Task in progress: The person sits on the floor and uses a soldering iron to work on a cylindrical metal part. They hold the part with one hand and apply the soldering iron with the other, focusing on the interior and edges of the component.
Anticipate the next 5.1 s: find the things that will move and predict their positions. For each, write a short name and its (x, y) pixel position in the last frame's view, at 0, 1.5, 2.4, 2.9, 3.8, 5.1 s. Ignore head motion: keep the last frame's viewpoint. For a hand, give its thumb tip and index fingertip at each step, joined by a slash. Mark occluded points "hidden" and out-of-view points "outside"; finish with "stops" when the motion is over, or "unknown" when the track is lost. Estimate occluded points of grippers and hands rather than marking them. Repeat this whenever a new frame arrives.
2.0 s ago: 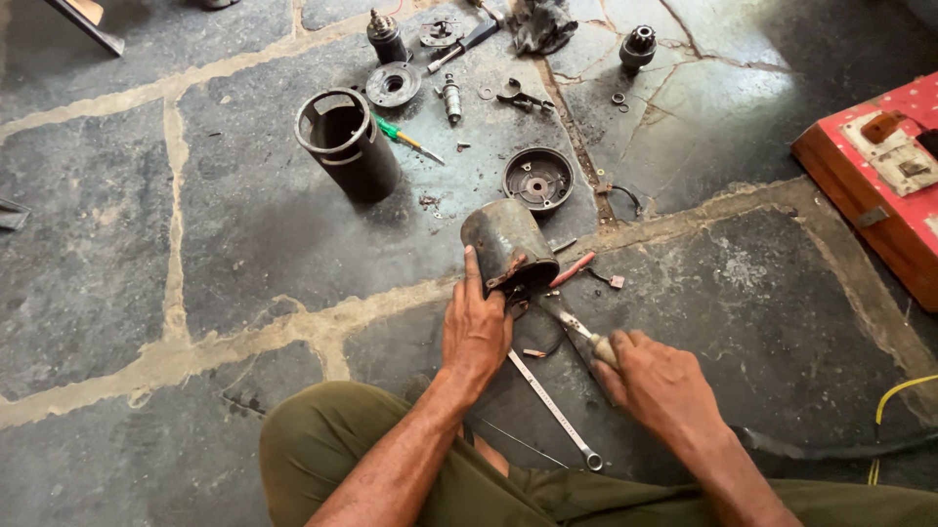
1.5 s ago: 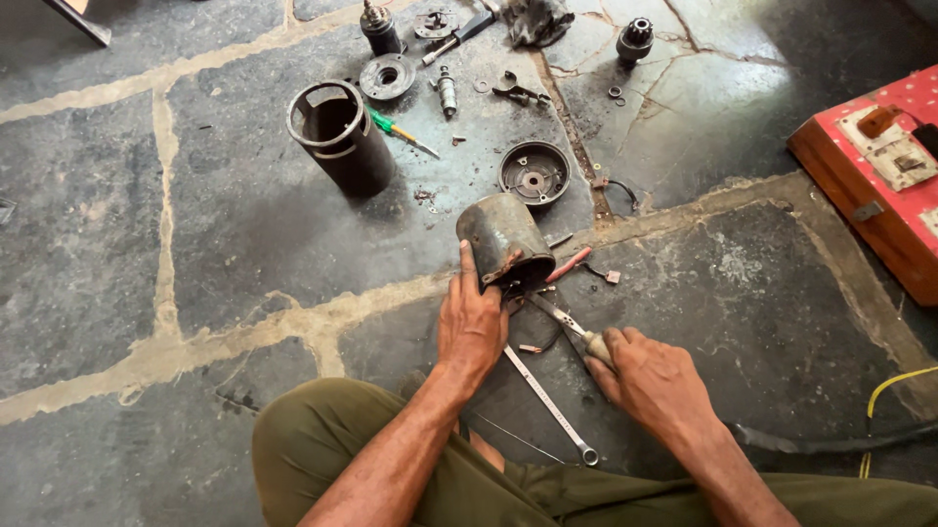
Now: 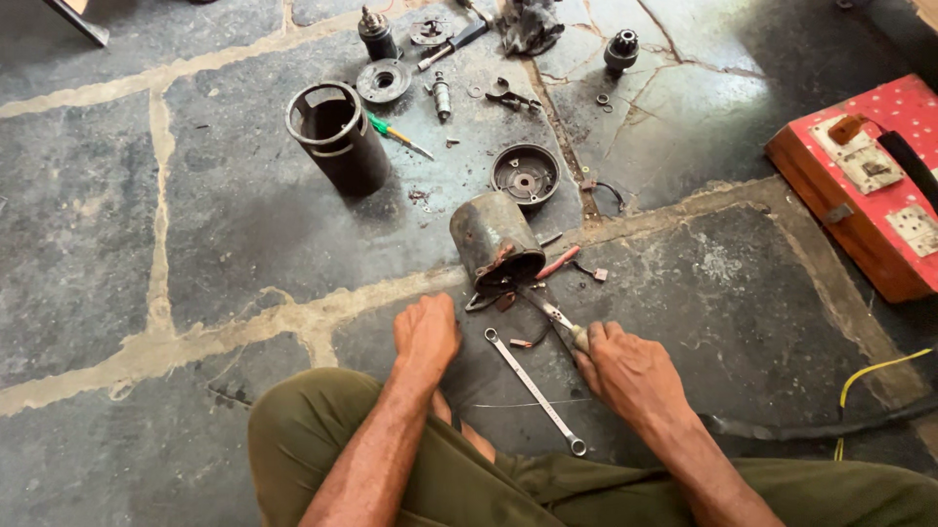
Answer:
soldering iron with a pale handle: (572, 329) (562, 322) (558, 323) (558, 322) (605, 324) (610, 313)
thin solder wire: (476, 405) (457, 392) stops
left hand: (446, 321)/(443, 318) (440, 233)/(439, 225) (479, 226)/(466, 197) stops
right hand: (580, 352)/(600, 345) (571, 348)/(590, 336) (565, 349)/(581, 323) (564, 346)/(579, 321) (610, 351)/(629, 331) (617, 343)/(634, 313)

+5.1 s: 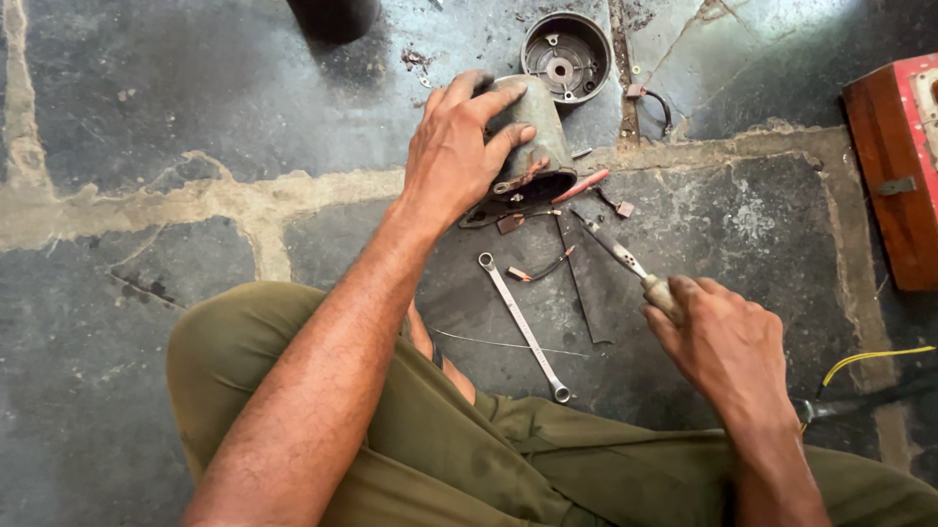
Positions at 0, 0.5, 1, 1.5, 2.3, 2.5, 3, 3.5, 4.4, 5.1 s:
soldering iron with a pale handle: (645, 277) (616, 276) (593, 271) (595, 274) (593, 272) (592, 270) (589, 269) (589, 271) stops
right hand: (647, 313)/(671, 282) (624, 314)/(647, 279) (600, 305)/(621, 270) (601, 310)/(623, 276) (600, 307)/(621, 275) (596, 305)/(617, 273) (595, 306)/(616, 271) (593, 305)/(616, 281) (590, 302)/(614, 283) (586, 305)/(608, 287)

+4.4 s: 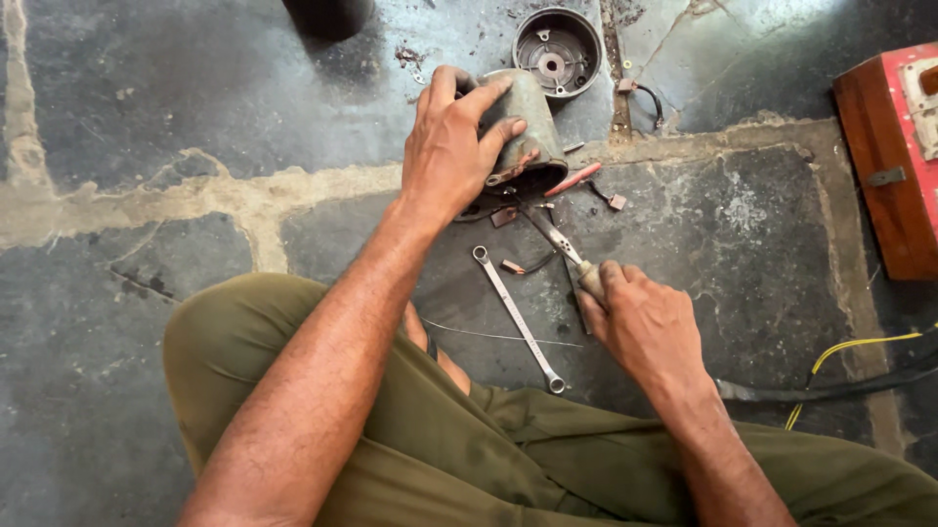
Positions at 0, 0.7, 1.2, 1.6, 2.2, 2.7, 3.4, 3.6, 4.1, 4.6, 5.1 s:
soldering iron with a pale handle: (582, 265) (576, 267) (582, 264) (584, 260) (585, 260) (616, 259) (641, 264) (640, 265) (607, 264) (594, 258) (588, 257)
carbon brush with wire lead: (514, 268) (514, 268) (514, 268) (514, 268) (514, 268) (530, 274) (527, 262) (496, 228) (506, 254) stops
left hand: (521, 127)/(505, 81) (521, 128)/(506, 80) (518, 127)/(501, 81) (505, 82)/(480, 52) (517, 279)/(511, 257) (507, 280)/(507, 278) (519, 285)/(505, 268) (506, 247)/(494, 241) (508, 229)/(495, 222) stops
right hand: (583, 296)/(606, 277) (578, 299)/(601, 281) (586, 296)/(607, 267) (586, 291)/(606, 269) (589, 289)/(609, 279) (616, 290)/(638, 277) (641, 296)/(661, 284) (641, 297)/(661, 285) (609, 295)/(632, 285) (595, 289)/(618, 274) (591, 290)/(614, 273)

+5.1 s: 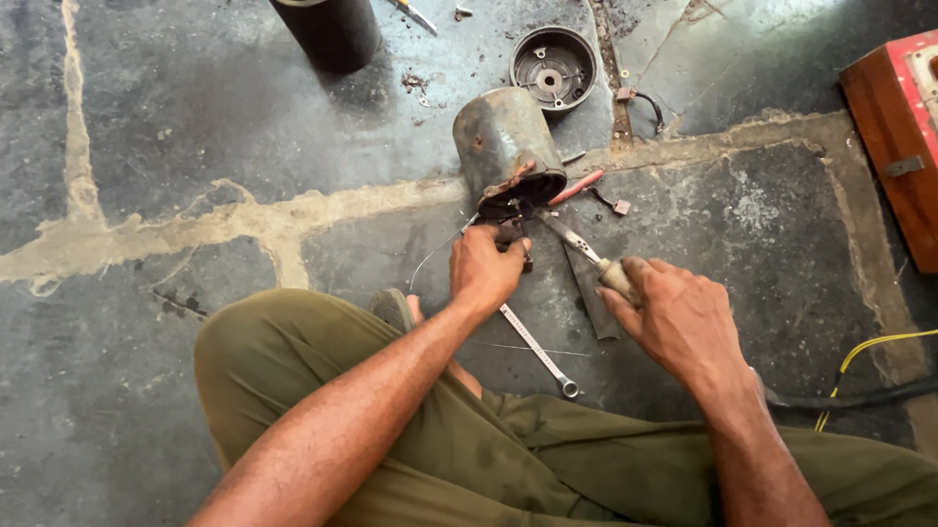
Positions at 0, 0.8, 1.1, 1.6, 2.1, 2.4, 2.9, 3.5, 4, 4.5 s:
thin solder wire: (491, 346) (491, 346) (491, 346) (491, 346) (491, 346) (491, 346) (491, 346) (467, 324) (532, 365) (581, 390)
left hand: (526, 242)/(517, 240) (526, 242)/(517, 239) (526, 241)/(517, 240) (525, 242)/(517, 245) (527, 245)/(517, 243) (457, 255)/(450, 235) (441, 234)/(443, 231) (478, 240)/(463, 236) (507, 230)/(503, 241) (515, 220)/(507, 232)

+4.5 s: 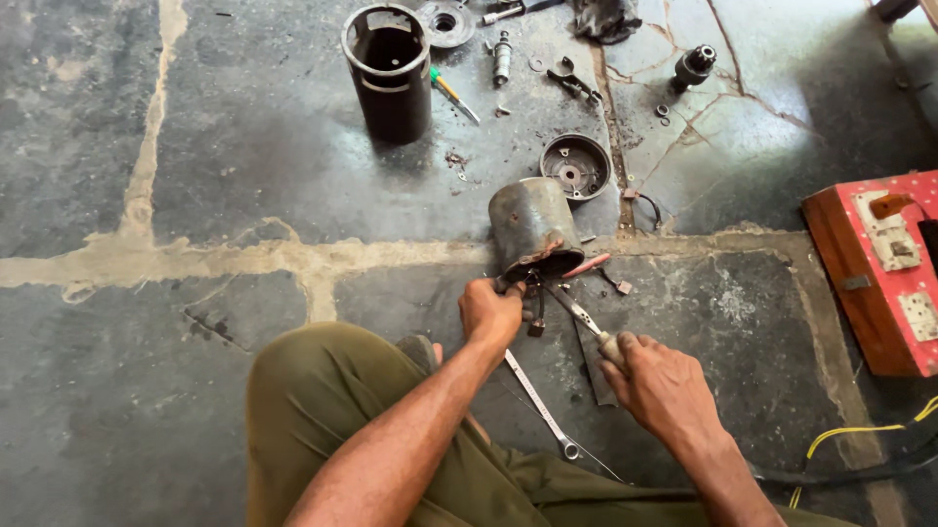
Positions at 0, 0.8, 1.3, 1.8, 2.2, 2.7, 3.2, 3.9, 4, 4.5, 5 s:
thin solder wire: (579, 446) (579, 447) (570, 434) (564, 421) (565, 407) (572, 398) (569, 403) (577, 413) stops

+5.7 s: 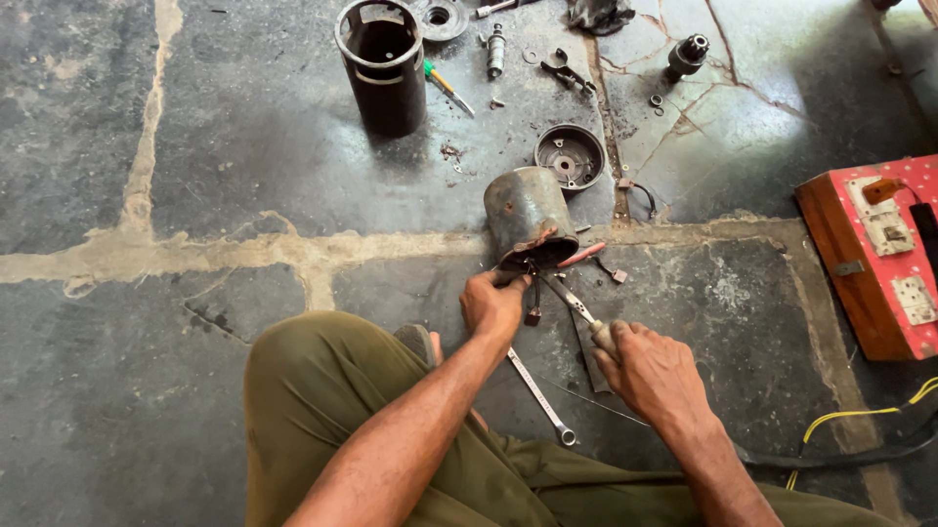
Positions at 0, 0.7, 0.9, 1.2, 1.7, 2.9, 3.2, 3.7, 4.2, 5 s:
thin solder wire: (569, 392) (566, 389) (566, 388) (566, 388) (565, 386) (561, 382) (560, 380) (558, 377) stops

